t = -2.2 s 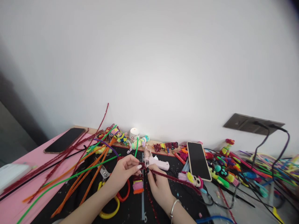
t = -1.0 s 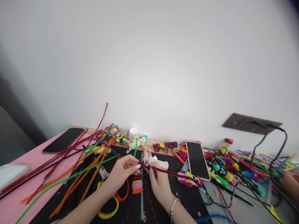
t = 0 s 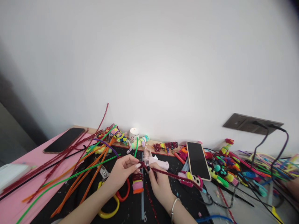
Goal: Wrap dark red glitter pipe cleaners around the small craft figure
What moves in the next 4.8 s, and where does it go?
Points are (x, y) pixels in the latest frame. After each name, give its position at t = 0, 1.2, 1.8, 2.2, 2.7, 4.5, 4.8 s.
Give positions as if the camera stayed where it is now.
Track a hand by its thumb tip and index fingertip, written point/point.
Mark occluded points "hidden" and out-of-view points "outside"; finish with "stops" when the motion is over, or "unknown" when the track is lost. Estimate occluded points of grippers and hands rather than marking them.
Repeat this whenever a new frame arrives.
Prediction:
dark red glitter pipe cleaner: (166, 174) (163, 178) (160, 187) (158, 189) (157, 189) (166, 168) (165, 178)

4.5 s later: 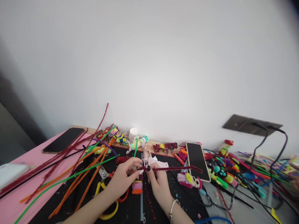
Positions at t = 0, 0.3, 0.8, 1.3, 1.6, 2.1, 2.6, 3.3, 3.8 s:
dark red glitter pipe cleaner: (166, 169) (164, 179) (167, 169) (167, 173) (166, 176) (166, 173) stops
left hand: (142, 171)/(143, 165) (143, 170)/(142, 163) (142, 169)/(141, 160) (137, 159)/(137, 157) (137, 158)/(136, 156) (133, 154)/(134, 157) (133, 155)/(135, 157) (136, 158)/(134, 155) (132, 154)/(133, 153)

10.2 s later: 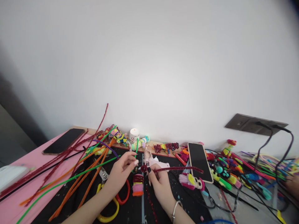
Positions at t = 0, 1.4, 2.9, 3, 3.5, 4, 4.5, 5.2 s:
dark red glitter pipe cleaner: (167, 169) (165, 167) (149, 157) (153, 155) (135, 141) stops
left hand: (137, 161)/(137, 156) (143, 171)/(143, 167) (146, 183)/(142, 183) (146, 177)/(140, 176) (137, 158)/(134, 156) (137, 158)/(133, 155) (137, 159)/(134, 156) (138, 160)/(135, 157)
right hand: (148, 168)/(149, 176) (147, 168)/(148, 177) (151, 166)/(155, 180) (154, 164)/(156, 177) (159, 170)/(156, 158) (156, 164)/(156, 159) (153, 166)/(153, 165) (152, 166)/(155, 168)

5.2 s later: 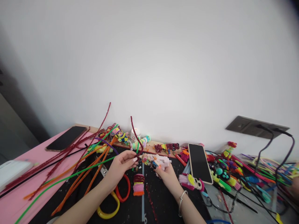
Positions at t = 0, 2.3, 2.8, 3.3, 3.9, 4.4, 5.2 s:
dark red glitter pipe cleaner: (138, 139) (136, 139) (136, 139) (132, 137) (150, 149) (167, 167) (165, 184)
left hand: (139, 158)/(136, 156) (137, 156)/(134, 154) (137, 156)/(135, 154) (135, 153)/(133, 151) (141, 168)/(143, 168) (142, 170)/(143, 168) (142, 167)/(139, 162)

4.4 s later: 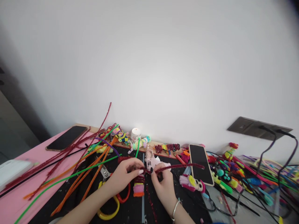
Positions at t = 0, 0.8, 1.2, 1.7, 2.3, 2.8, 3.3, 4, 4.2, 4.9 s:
dark red glitter pipe cleaner: (167, 167) (165, 185) (162, 187) (160, 189) (158, 191) (157, 191) (157, 191) (157, 192) (157, 192) (163, 186)
left hand: (142, 170)/(143, 168) (142, 168)/(139, 163) (142, 167)/(139, 162) (142, 168)/(139, 163) (142, 169)/(139, 164) (143, 170)/(139, 166) (144, 171)/(139, 166) (144, 171)/(140, 165) (145, 171)/(140, 165) (144, 168)/(139, 162)
right hand: (154, 170)/(153, 175) (150, 175)/(148, 182) (148, 176)/(145, 182) (145, 177)/(143, 183) (144, 178)/(142, 183) (144, 178)/(142, 183) (144, 178)/(142, 184) (145, 177)/(143, 183) (145, 177)/(142, 183) (149, 172)/(145, 179)

